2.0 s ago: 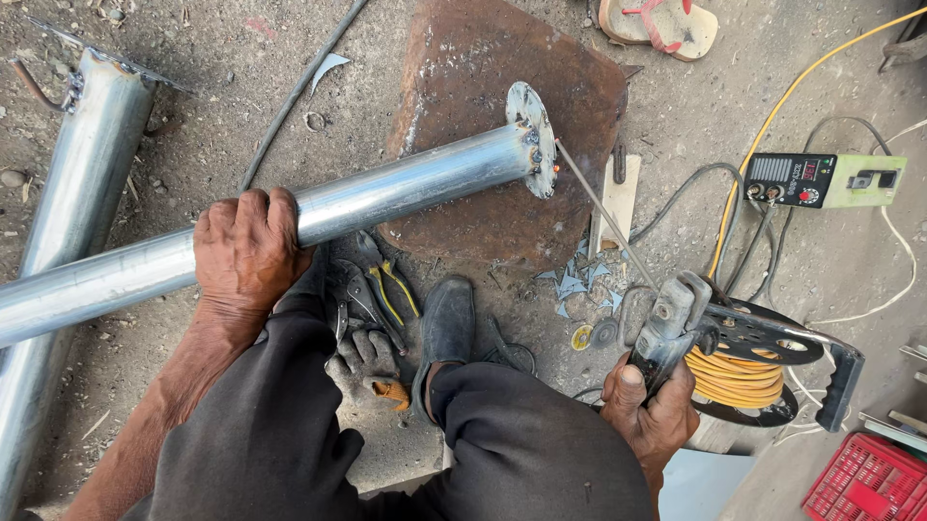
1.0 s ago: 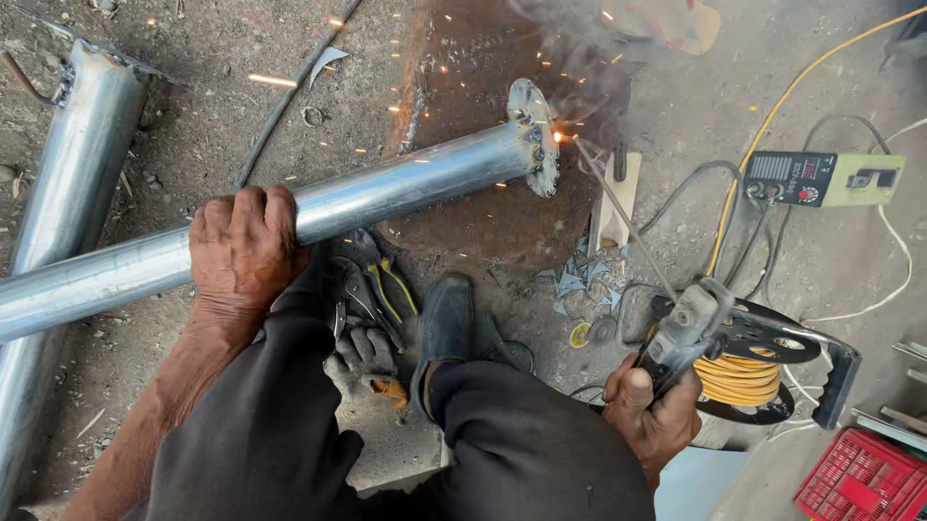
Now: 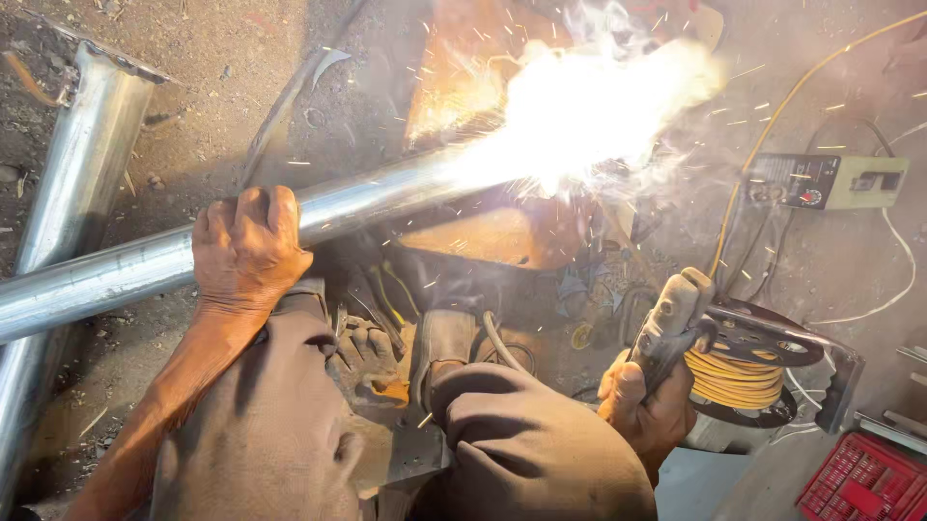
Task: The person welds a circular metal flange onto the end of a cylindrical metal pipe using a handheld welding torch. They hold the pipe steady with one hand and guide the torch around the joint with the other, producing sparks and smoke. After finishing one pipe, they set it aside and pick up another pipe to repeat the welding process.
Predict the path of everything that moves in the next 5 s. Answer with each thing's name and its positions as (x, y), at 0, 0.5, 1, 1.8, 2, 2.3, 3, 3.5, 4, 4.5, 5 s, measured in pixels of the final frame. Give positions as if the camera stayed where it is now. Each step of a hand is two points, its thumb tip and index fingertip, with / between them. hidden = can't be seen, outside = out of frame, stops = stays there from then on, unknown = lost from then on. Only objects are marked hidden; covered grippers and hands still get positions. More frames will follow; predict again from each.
welding electrode holder with rod: (672, 324) (686, 335) (679, 336) (667, 321) (668, 319) (669, 316) (672, 320) (670, 313) (696, 332) (701, 346) (675, 344)
left hand: (288, 196)/(282, 190) (308, 232)/(287, 183) (313, 237)/(296, 176) (314, 232)/(295, 177) (311, 241)/(296, 181) (296, 226)/(293, 180) (315, 236)/(295, 180) (293, 215)/(290, 181) (321, 265)/(289, 208) (304, 249)/(290, 196) (309, 248)/(291, 190)
right hand: (631, 367)/(643, 350) (643, 372)/(657, 358) (637, 375)/(657, 360) (630, 358)/(658, 336) (627, 356)/(653, 333) (630, 360)/(651, 337) (635, 357)/(657, 337) (633, 355)/(657, 331) (650, 366)/(665, 349) (657, 377)/(677, 362) (638, 373)/(664, 354)

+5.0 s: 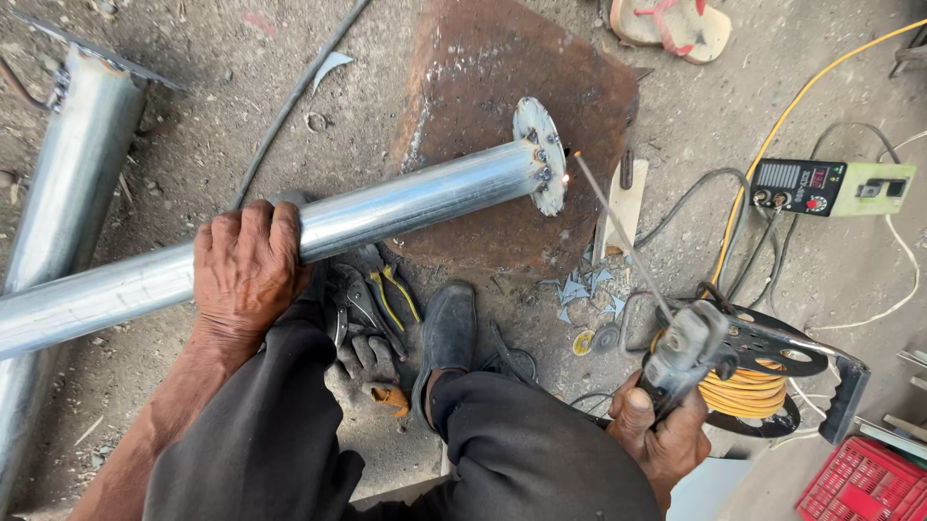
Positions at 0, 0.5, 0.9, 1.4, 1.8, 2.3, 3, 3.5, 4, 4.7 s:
welding electrode holder with rod: (681, 359) (666, 344) (663, 337) (679, 347) (665, 336) (668, 332) (690, 347) (666, 319) (665, 313) (666, 350)
right hand: (643, 389)/(669, 368) (631, 382)/(660, 357) (626, 377)/(660, 348) (633, 386)/(655, 365) (629, 374)/(657, 351) (636, 372)/(660, 350) (652, 386)/(674, 368) (629, 357)/(662, 333) (629, 351)/(658, 329) (594, 362)/(612, 344)

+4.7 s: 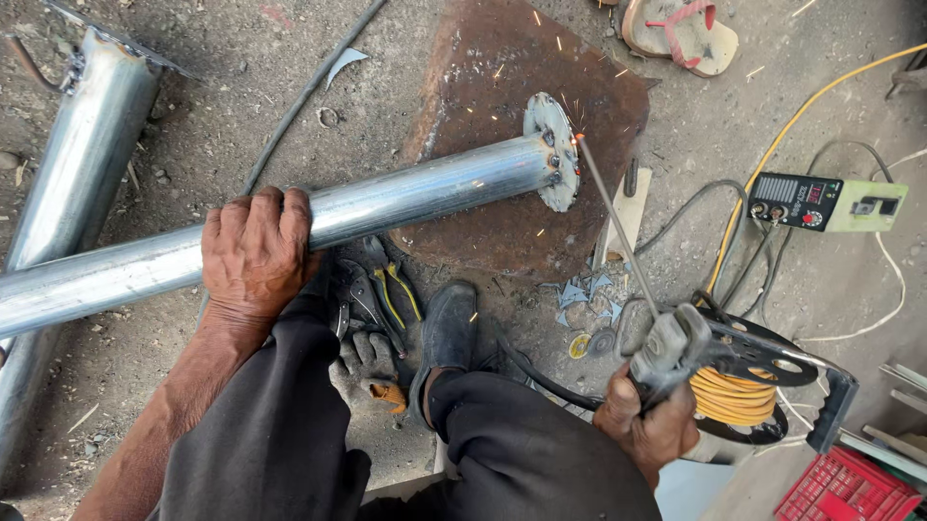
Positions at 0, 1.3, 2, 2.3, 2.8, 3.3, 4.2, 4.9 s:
welding electrode holder with rod: (666, 356) (685, 321) (678, 319) (680, 320) (693, 332) (683, 319) (704, 338) (711, 325)
left hand: (315, 237)/(298, 183) (319, 238)/(301, 183) (318, 242)/(299, 185) (301, 207)/(295, 181) (311, 239)/(297, 186) (320, 241)/(299, 186) (316, 251)/(301, 193) (320, 242)/(305, 195)
right hand: (597, 366)/(613, 349) (652, 347)/(652, 335) (636, 356)/(652, 336) (639, 362)/(655, 335) (651, 367)/(663, 346) (640, 354)/(645, 344) (659, 369)/(672, 344) (663, 363)/(677, 340)

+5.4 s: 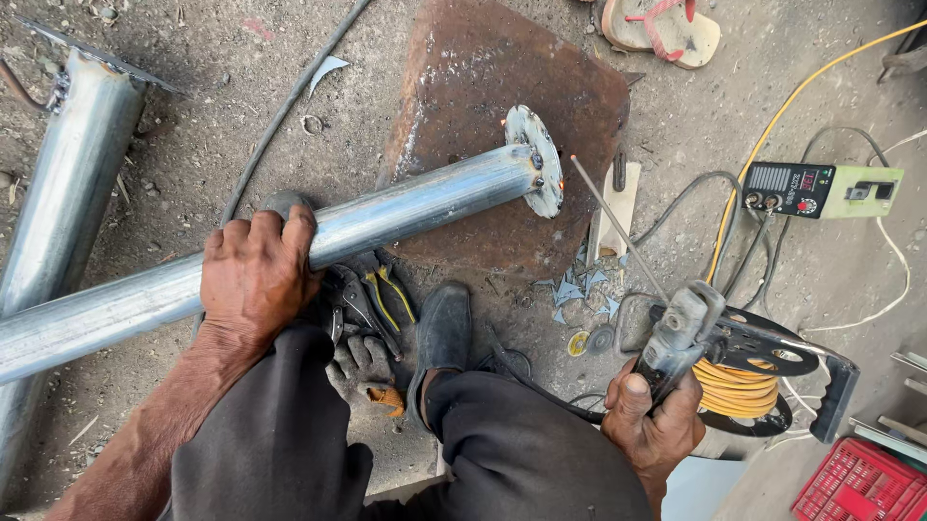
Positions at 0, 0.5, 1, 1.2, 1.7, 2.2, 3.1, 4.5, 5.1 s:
welding electrode holder with rod: (676, 340) (662, 328) (656, 324) (669, 334) (650, 325) (665, 333) (650, 323) (647, 321) (676, 336)
right hand: (634, 376)/(662, 350) (628, 363)/(655, 341) (626, 360)/(655, 341) (628, 368)/(646, 353) (620, 357)/(659, 341) (635, 365)/(666, 344) (619, 357)/(662, 336) (617, 356)/(658, 335) (627, 372)/(652, 345)

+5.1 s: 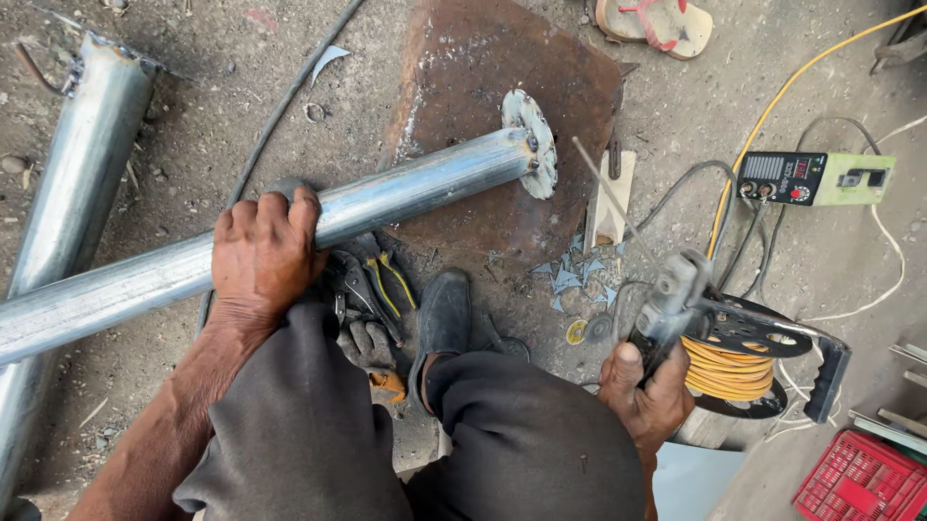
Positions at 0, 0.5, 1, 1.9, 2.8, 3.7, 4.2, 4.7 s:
welding electrode holder with rod: (668, 310) (646, 299) (669, 314) (646, 296) (663, 308) (647, 300) (671, 314) (650, 302)
right hand: (621, 345)/(645, 320) (614, 341)/(646, 314) (622, 342)/(625, 334) (615, 328)/(637, 310) (623, 344)/(642, 324) (614, 337)/(631, 315) (635, 345)/(649, 328) (612, 336)/(625, 321)

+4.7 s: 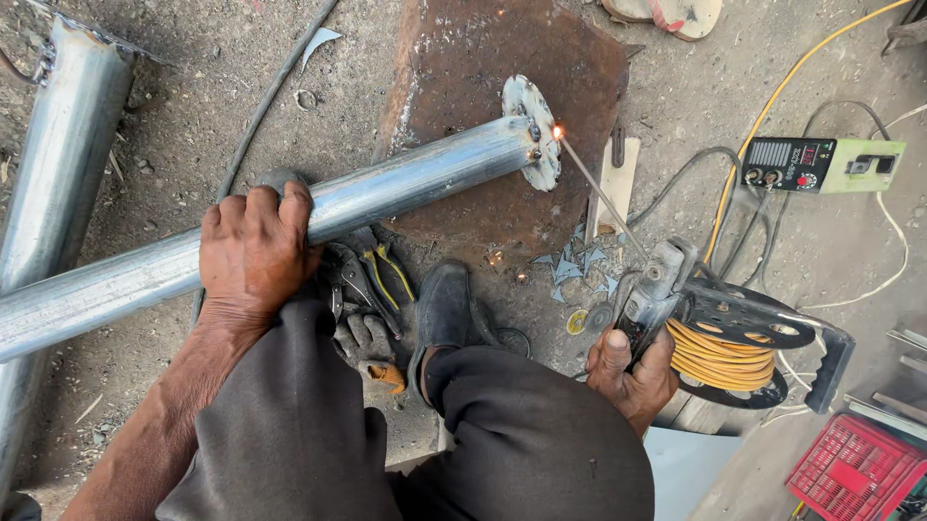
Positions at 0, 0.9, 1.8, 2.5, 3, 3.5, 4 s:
welding electrode holder with rod: (655, 297) (688, 317) (671, 302) (648, 290) (642, 281) stops
right hand: (616, 332)/(628, 315) (645, 349)/(653, 323) (628, 334)/(640, 323) (615, 324)/(643, 299) (609, 316)/(640, 292) (608, 312)/(636, 288) (606, 314)/(626, 292)

